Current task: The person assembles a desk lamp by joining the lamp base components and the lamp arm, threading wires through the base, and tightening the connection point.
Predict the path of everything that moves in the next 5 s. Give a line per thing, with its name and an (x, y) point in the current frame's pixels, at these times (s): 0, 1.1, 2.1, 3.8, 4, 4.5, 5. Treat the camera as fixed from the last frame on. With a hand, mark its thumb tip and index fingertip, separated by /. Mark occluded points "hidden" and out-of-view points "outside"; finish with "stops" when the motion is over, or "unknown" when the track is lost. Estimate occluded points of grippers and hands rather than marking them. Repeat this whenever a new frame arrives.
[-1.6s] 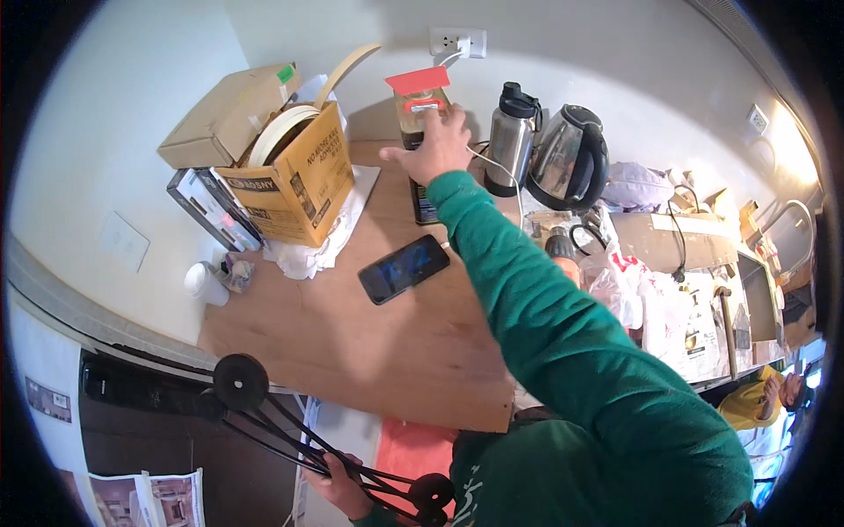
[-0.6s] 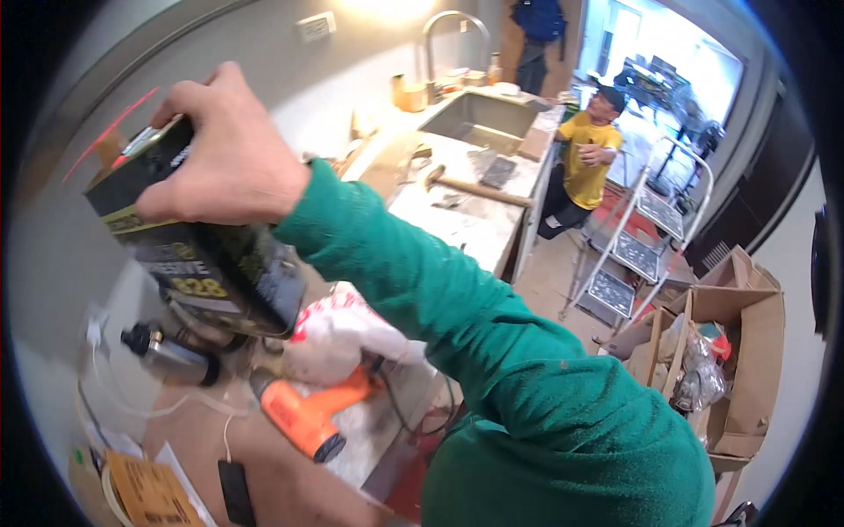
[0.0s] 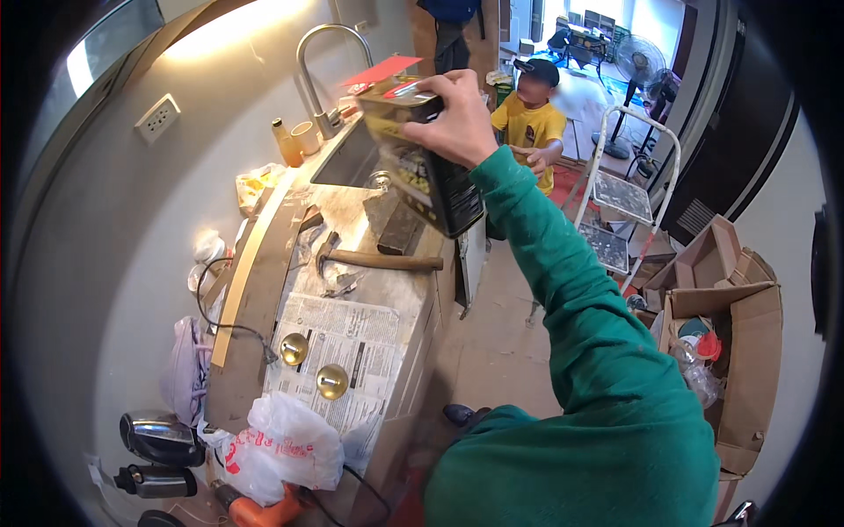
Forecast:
black adhesive tin can: (422, 155) (454, 103) (485, 169) (485, 169) (485, 169) hidden hidden
black twin-rod lamp arm with round ends: hidden hidden (295, 427) (311, 404) (304, 401) (293, 390) (296, 409)
black twin-rod lamp arm with round ends: hidden hidden (321, 385) (323, 387) (328, 369) (328, 340) (294, 251)
left hand: (263, 519)/(243, 508) (319, 443)/(302, 445) (294, 423)/(293, 415) (287, 391)/(294, 368) (278, 396)/(288, 379) (262, 388)/(276, 364) (267, 403)/(284, 385)
right hand: (411, 126)/(424, 88) (453, 95)/(464, 75) (269, 359)/(260, 349) (276, 348)/(268, 340) (270, 329)/(269, 333) (275, 316)/(265, 322) (278, 285)/(264, 297)

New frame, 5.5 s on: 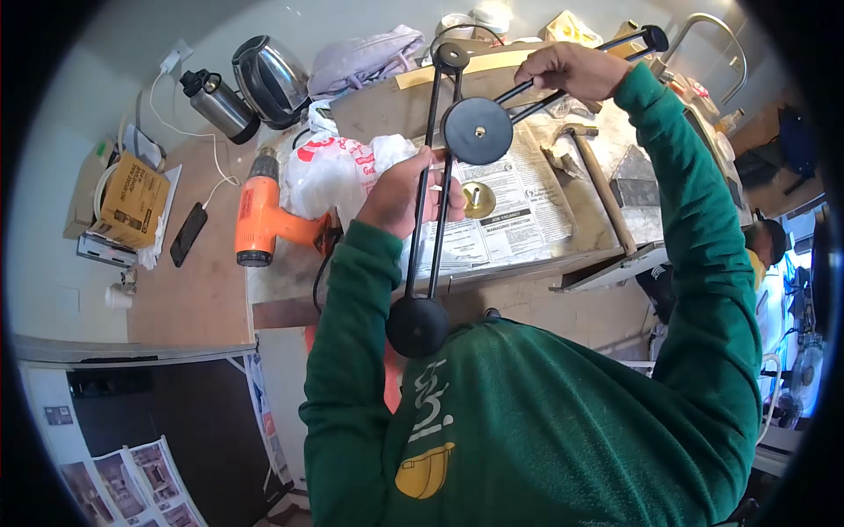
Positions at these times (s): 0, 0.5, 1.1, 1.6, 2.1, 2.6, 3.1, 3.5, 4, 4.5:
black twin-rod lamp arm with round ends: (434, 191) (438, 197) (457, 171) (462, 206) (445, 187) (449, 171) (454, 205) (424, 210) (330, 189) (335, 186)
black twin-rod lamp arm with round ends: (567, 79) (531, 109) (478, 180) (470, 196) (469, 191) (516, 136) (565, 35) (569, 32) (595, 117) (594, 134)
left hand: (425, 149)/(455, 167) (424, 165)/(451, 179) (453, 171)/(486, 186) (464, 177)/(484, 186) (448, 139)/(465, 155) (450, 134)/(466, 151) (453, 198)/(466, 208) (422, 202)/(432, 219) (283, 143)/(312, 139) (264, 173)/(290, 175)
right hand: (537, 85)/(519, 84) (509, 159)/(479, 167) (453, 261)/(454, 260) (454, 268)/(446, 269) (454, 235)/(477, 174) (511, 201)/(521, 149) (536, 49)/(567, 33) (541, 59)/(568, 34) (584, 112)/(591, 117) (588, 123)/(585, 137)

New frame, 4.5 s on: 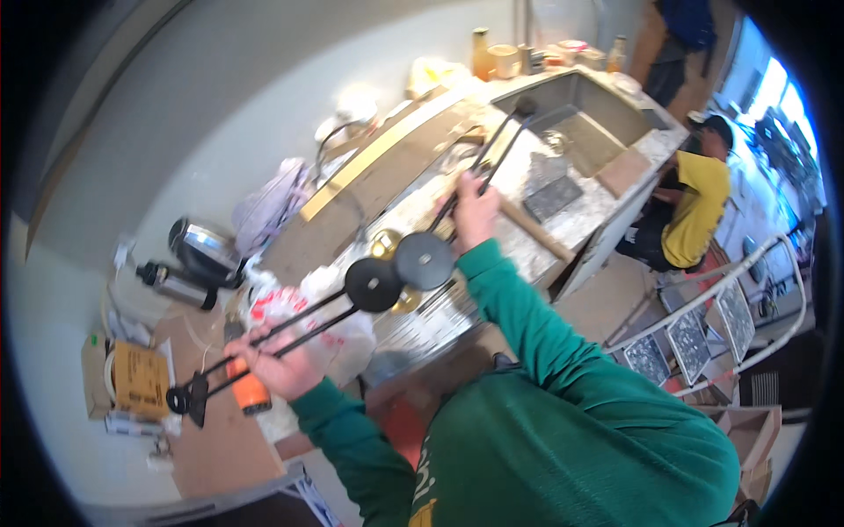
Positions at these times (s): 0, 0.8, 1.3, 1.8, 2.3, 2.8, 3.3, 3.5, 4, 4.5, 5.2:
black twin-rod lamp arm with round ends: (283, 337) (313, 322) (365, 299) (366, 303) (354, 314) (346, 304) (351, 296) (342, 292) (337, 278) (333, 280) (314, 319)
black twin-rod lamp arm with round ends: (475, 178) (434, 219) (409, 228) stops
brass cap with threaded stem: (405, 298) (405, 298) (405, 298) (405, 298) (405, 298) (405, 298) (397, 300) (389, 296) (420, 352) (414, 351) (397, 375)
left hand: (227, 349)/(246, 343) (299, 296)/(313, 294) (340, 280)/(365, 269) (345, 273)/(363, 268) (340, 287)/(348, 296) (334, 282)/(339, 279) (334, 278)/(337, 266) (322, 273)/(325, 260) (309, 252)/(315, 239) (303, 255)/(310, 248) (339, 337)/(326, 316)
right hand: (463, 172)/(468, 185) (439, 234)/(441, 236) (415, 241)/(419, 242) (435, 215)/(434, 209) (455, 261)/(450, 256) (451, 266)/(445, 258) (408, 298)/(401, 290) (405, 300)/(394, 293) (432, 353)/(421, 340) (426, 351)/(408, 341) (400, 357)/(374, 341)

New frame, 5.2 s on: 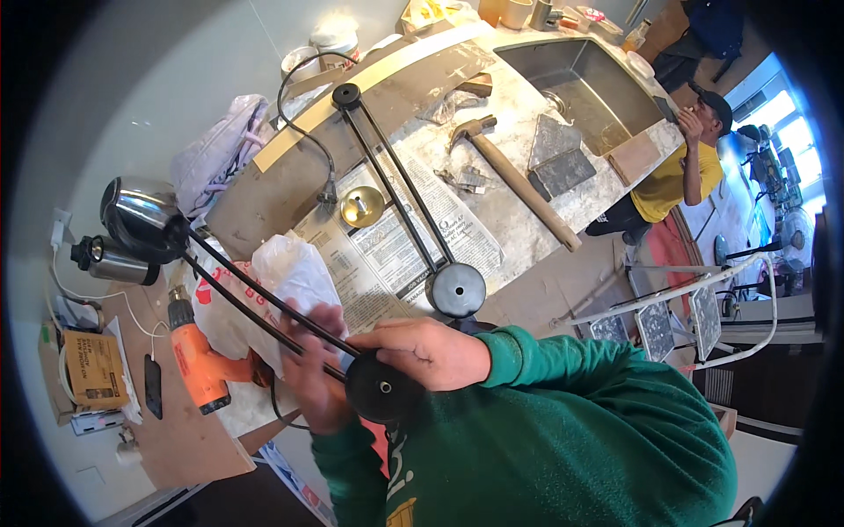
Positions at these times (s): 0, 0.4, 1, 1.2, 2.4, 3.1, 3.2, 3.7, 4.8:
black twin-rod lamp arm with round ends: (274, 314) (261, 317) (239, 318) (223, 305) (232, 292) (203, 277) (196, 255) (206, 233) (202, 235)
brass cap with threaded stem: (385, 387) (381, 376) (375, 376) (351, 343) hidden hidden hidden hidden (330, 327)
left hand: (308, 335)/(288, 303) (353, 366)/(312, 316) (346, 361)/(304, 317) (314, 329)/(280, 293) (321, 307)/(285, 280) (331, 342)/(279, 278) (337, 338)/(280, 279) (352, 330)/(271, 272) (317, 331)/(261, 262)
right hand: (387, 363)/(354, 342) (384, 353)/(359, 334) (407, 184)/(393, 179) (411, 176)/(413, 177) (379, 331)/(359, 323) (370, 344)/(355, 331) (379, 338)/(360, 323) (368, 341)/(353, 325) (352, 308)/(357, 327)

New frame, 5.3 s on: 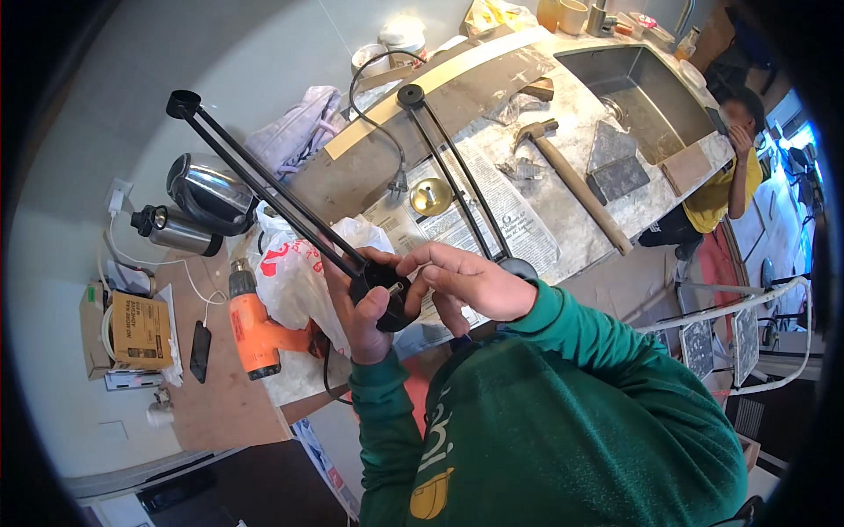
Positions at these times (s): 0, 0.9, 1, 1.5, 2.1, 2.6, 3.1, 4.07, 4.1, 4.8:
black twin-rod lamp arm with round ends: (282, 204) (277, 218) (275, 226) (286, 228) (294, 209) (306, 209) (310, 201) stops
brass cap with threaded stem: (394, 289) (372, 302) (370, 309) (375, 314) (389, 292) hidden hidden (418, 304) stops
small metal nut: hidden hidden hidden (485, 200) (407, 279) hidden hidden hidden hidden hidden
left hand: (381, 294)/(334, 228) (351, 311)/(326, 239) (342, 317)/(318, 243) (349, 320)/(327, 246) (367, 295)/(339, 229) (377, 286)/(349, 228) (383, 285)/(364, 232) (395, 248)/(380, 232) (397, 247)/(380, 232) (378, 252)/(356, 227)
right hand: (428, 273)/(406, 275) (440, 251)/(427, 231) (481, 195)/(475, 184) (489, 203)/(486, 205) (416, 292)/(409, 276) (421, 290)/(407, 274) (430, 300)/(416, 281) (440, 276)/(429, 268) (440, 276)/(429, 267) (432, 285)/(422, 275)

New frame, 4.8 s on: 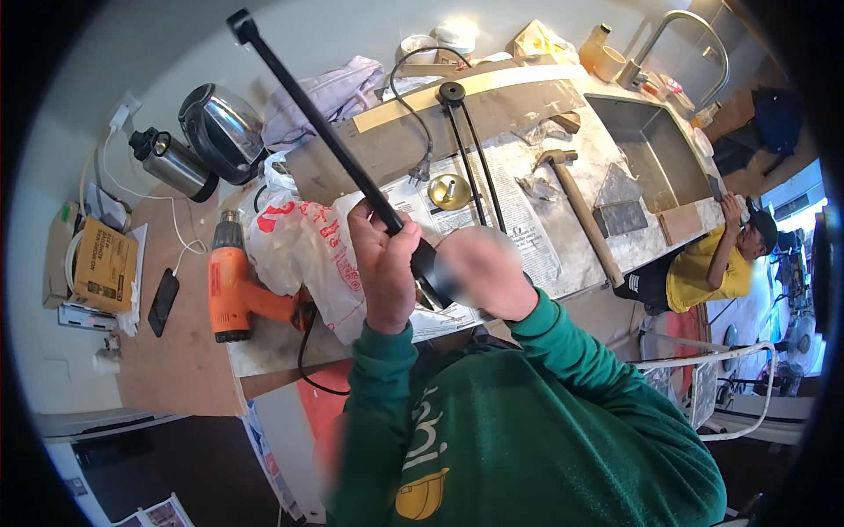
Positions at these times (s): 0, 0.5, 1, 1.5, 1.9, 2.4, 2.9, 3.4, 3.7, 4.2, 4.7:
black twin-rod lamp arm with round ends: (340, 155) (335, 156) (333, 149) (314, 159) (310, 164) (305, 164) (298, 165) (299, 162) (301, 162) (303, 158) (306, 157)
brass cap with threaded stem: (426, 291) (420, 287) (413, 283) (406, 278) (403, 281) (398, 280) stops
small metal nut: hidden (429, 273) (425, 272) (422, 270) (414, 274) stops
left hand: (406, 227)/(385, 198) (398, 231)/(388, 193) (392, 236)/(388, 189) (367, 236)/(373, 190) (362, 238)/(368, 191) (357, 242)/(361, 191) (349, 240)/(354, 188) (353, 238)/(356, 188) (352, 238)/(356, 186) (353, 236)/(361, 185) (356, 238)/(365, 186)
right hand: (447, 273)/(440, 261) (440, 277)/(436, 268) (430, 270)/(440, 266) (462, 252)/(438, 255) (473, 248)/(441, 242) (462, 266)/(434, 239) (456, 268)/(423, 233) (458, 254)/(425, 223) stops

